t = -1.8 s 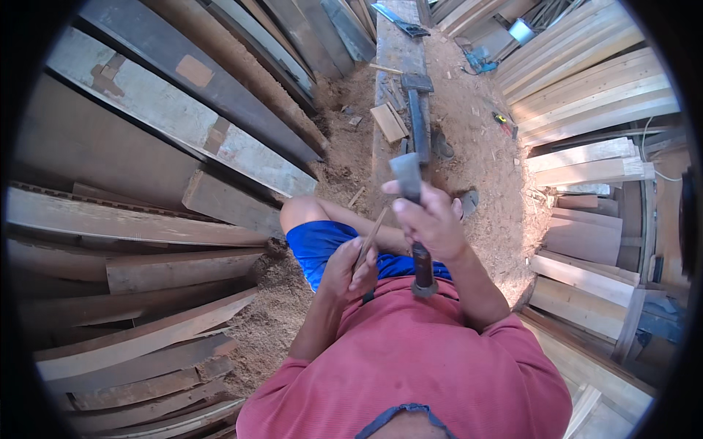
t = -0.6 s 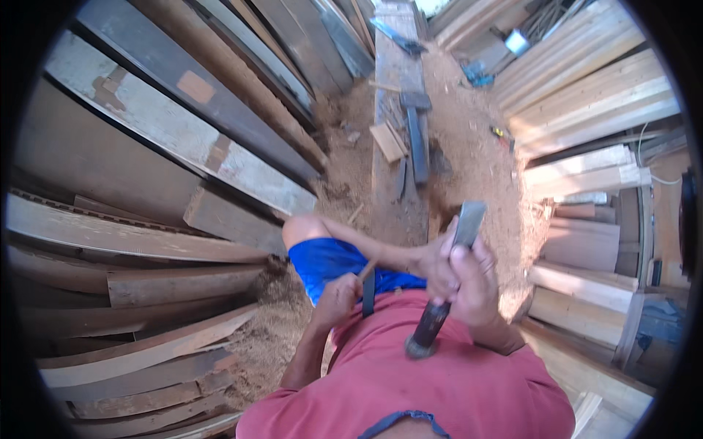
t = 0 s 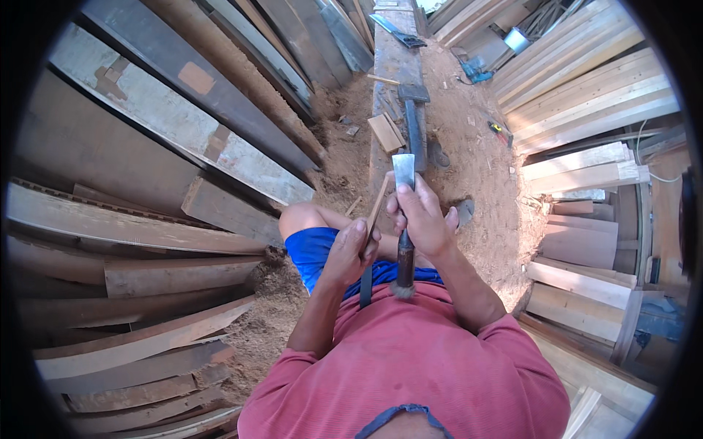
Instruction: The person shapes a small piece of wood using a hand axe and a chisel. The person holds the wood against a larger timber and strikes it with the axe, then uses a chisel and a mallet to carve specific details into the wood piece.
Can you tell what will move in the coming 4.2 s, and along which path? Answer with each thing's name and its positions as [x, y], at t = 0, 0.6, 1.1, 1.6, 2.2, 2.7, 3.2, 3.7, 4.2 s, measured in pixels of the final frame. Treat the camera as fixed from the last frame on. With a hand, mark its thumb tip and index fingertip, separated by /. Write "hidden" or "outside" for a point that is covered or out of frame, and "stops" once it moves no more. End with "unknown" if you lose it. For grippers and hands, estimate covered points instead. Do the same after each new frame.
wide chisel with dark handle: [405, 225] [379, 279] [374, 269] [422, 267] [408, 231] [381, 275] [424, 245] [408, 229] [377, 282]
thin whittled wooden stick: [376, 212] [369, 196] [348, 183] [363, 251] [373, 216] [374, 202] [365, 237] [374, 213] [367, 194]
left hand: [358, 220]/[377, 235] [348, 223]/[356, 236] [333, 191]/[352, 211] [350, 259]/[357, 277] [364, 218]/[376, 232] [357, 227]/[372, 231] [354, 241]/[368, 253] [361, 222]/[378, 236] [351, 214]/[367, 219]
right hand: [402, 187]/[391, 187] [371, 241]/[364, 247] [362, 221]/[355, 223] [430, 230]/[413, 236] [407, 193]/[396, 192] [373, 241]/[364, 249] [413, 212]/[408, 210] [400, 189]/[393, 189] [366, 237]/[355, 245]

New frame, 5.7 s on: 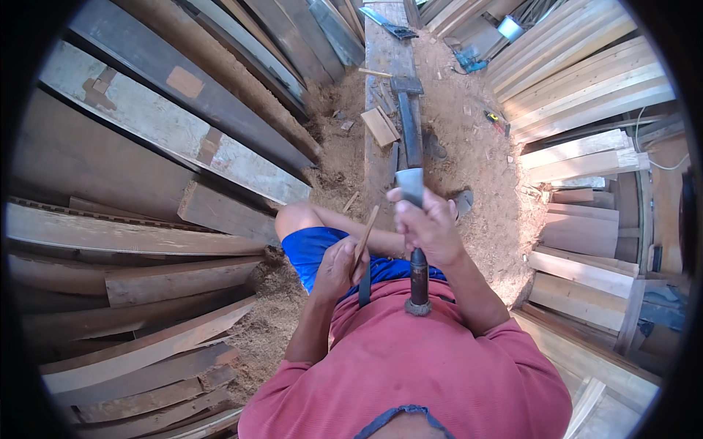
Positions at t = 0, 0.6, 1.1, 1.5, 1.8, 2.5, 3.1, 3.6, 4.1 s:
wide chisel with dark handle: [415, 241] [400, 246] [366, 282] [413, 274] [376, 263] [410, 245] [378, 256] [395, 278] [403, 229]
thin whittled wooden stick: [365, 237] [359, 207] [354, 181] [374, 246] [351, 189] [355, 228] [356, 187] [374, 233] [371, 238]
left hand: [348, 241]/[367, 256] [345, 214]/[367, 222] [335, 189]/[348, 202] [356, 244]/[362, 260] [336, 198]/[352, 215] [341, 233]/[359, 252] [342, 201]/[361, 212] [354, 246]/[361, 261] [356, 231]/[377, 255]
right hand: [408, 200]/[400, 198] [403, 207]/[392, 202] [357, 232]/[347, 232] [407, 230]/[396, 235] [367, 223]/[360, 226] [403, 208]/[393, 205] [370, 213]/[361, 214] [396, 233]/[384, 237] [382, 197]/[375, 202]

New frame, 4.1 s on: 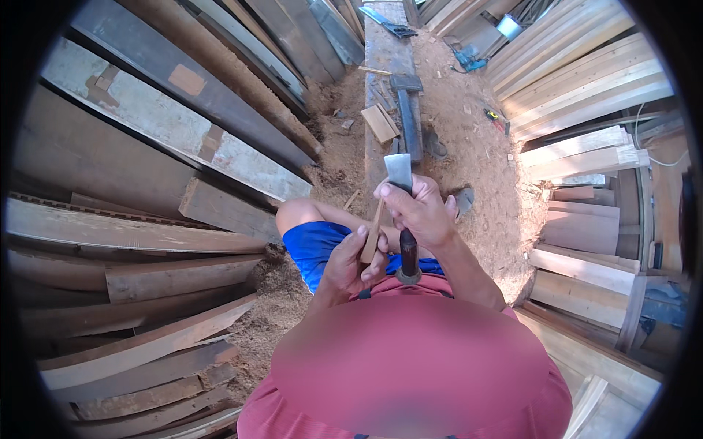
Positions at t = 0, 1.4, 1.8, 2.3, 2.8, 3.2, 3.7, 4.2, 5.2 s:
wide chisel with dark handle: [405, 221] [417, 230] [417, 226] [415, 270] [387, 273] [442, 234] [446, 215] [433, 218] [436, 270]
thin whittled wooden stick: [373, 230] [378, 228] [377, 205] [374, 250] [376, 190] [368, 228] [403, 213] [396, 202] [377, 244]
left hand: [359, 224]/[379, 248] [356, 231]/[378, 251] [370, 216]/[380, 224] [365, 251]/[370, 253] [364, 225]/[369, 228] [360, 239]/[373, 243] [393, 218]/[404, 216] [381, 209]/[400, 226] [371, 248]/[376, 264]
right hand: [385, 189]/[378, 194] [399, 196]/[392, 196] [422, 181]/[406, 173] [413, 216]/[397, 222] [377, 229]/[367, 237] [435, 197]/[429, 201] [428, 187]/[427, 187] [431, 178]/[422, 173] [444, 223]/[428, 224]

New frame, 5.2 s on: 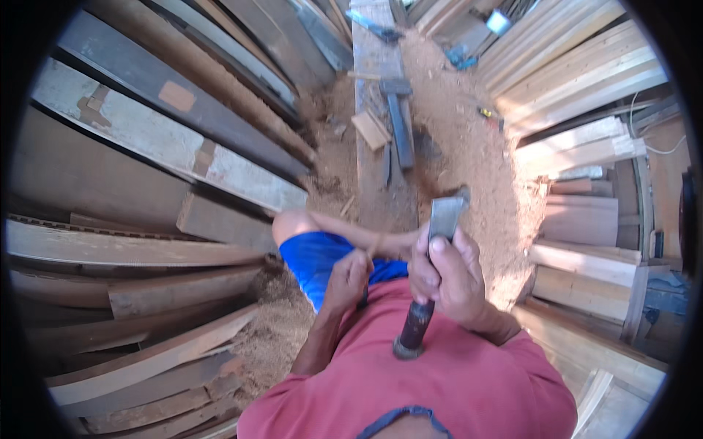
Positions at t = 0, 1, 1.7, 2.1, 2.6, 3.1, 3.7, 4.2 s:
wide chisel with dark handle: [428, 279] [423, 268] [373, 275] [371, 257] [370, 288] [373, 268] [388, 265] [370, 270]
thin whittled wooden stick: [372, 251] [380, 246] [365, 187] [340, 196] [347, 185] [340, 191] [339, 224] [338, 187]
left hand: [366, 255]/[371, 271] [354, 247]/[365, 262] [345, 220]/[354, 233] [327, 207]/[348, 215] [331, 208]/[346, 220] [327, 200]/[347, 211] [321, 231]/[346, 242] [321, 199]/[344, 205]
right hand: [435, 231]/[420, 233] [414, 229]/[400, 236] [368, 233]/[360, 243] [366, 213]/[357, 217] [353, 241]/[347, 250] [359, 216]/[352, 223] [385, 217]/[376, 221] [356, 218]/[350, 223]

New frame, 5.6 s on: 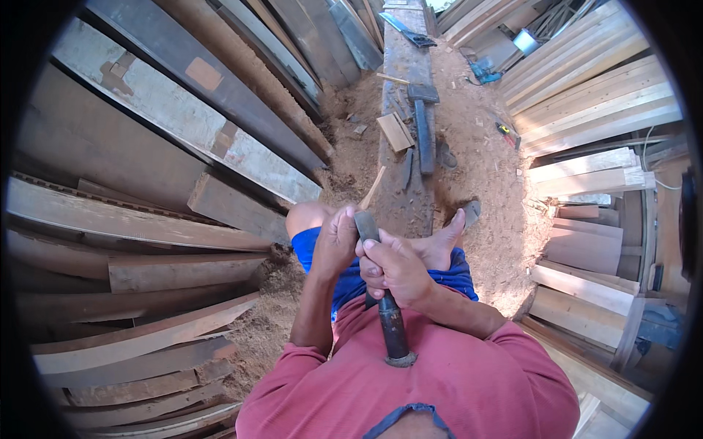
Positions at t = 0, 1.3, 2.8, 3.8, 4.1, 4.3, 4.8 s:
wide chisel with dark handle: [383, 289] [389, 283] [449, 232] [394, 282] [411, 277] [436, 270] [400, 286]
thin whittled wooden stick: [370, 192] hidden [408, 229] [390, 189] [392, 221] [380, 241] [398, 197]
left hand: [351, 209]/[361, 228] [370, 227]/[382, 226] [397, 228]/[407, 245] [372, 207]/[385, 210] [380, 235]/[385, 240] [373, 247]/[383, 257] [373, 226]/[387, 234]
right hand: [367, 245]/[361, 254] [382, 232]/[372, 236] [434, 202]/[427, 201] [386, 236]/[377, 240] [415, 236]/[405, 240] [446, 223]/[436, 225] [399, 241]/[390, 245]

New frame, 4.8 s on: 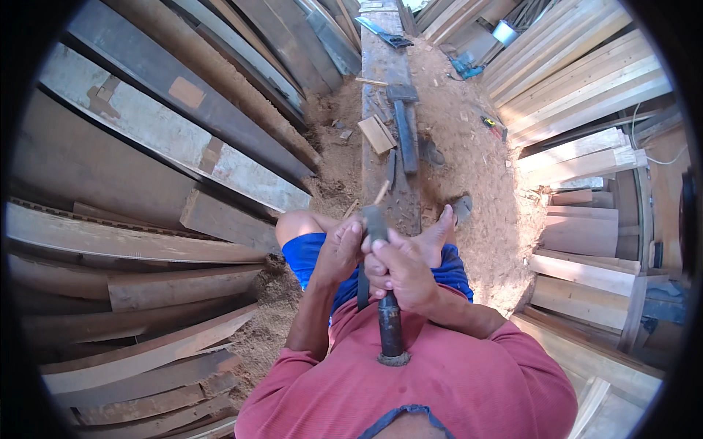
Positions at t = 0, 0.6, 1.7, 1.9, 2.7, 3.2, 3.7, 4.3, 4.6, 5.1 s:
wide chisel with dark handle: [384, 285] [408, 257] [426, 259] [421, 239] [442, 236] [506, 262] [490, 241] [435, 248] [437, 248] [449, 250]
thin whittled wooden stick: [378, 199] [362, 200] [357, 230] [362, 200] [419, 173] hidden hidden hidden hidden hidden
left hand: [355, 228]/[371, 236] [350, 206]/[370, 215] [346, 233]/[361, 248] [346, 204]/[367, 209] [412, 196]/[419, 185] [390, 217]/[395, 219] [416, 226]/[418, 223] [407, 238]/[409, 236] [400, 222]/[399, 231] [394, 177]/[381, 171]
right hand: [380, 241]/[372, 246] [408, 211]/[398, 211] [432, 218]/[423, 221] [421, 198]/[414, 196] [437, 202]/[434, 210] [523, 239]/[519, 247] [490, 216]/[490, 217] [411, 231]/[411, 216] [414, 226]/[419, 214] [441, 219]/[442, 221]

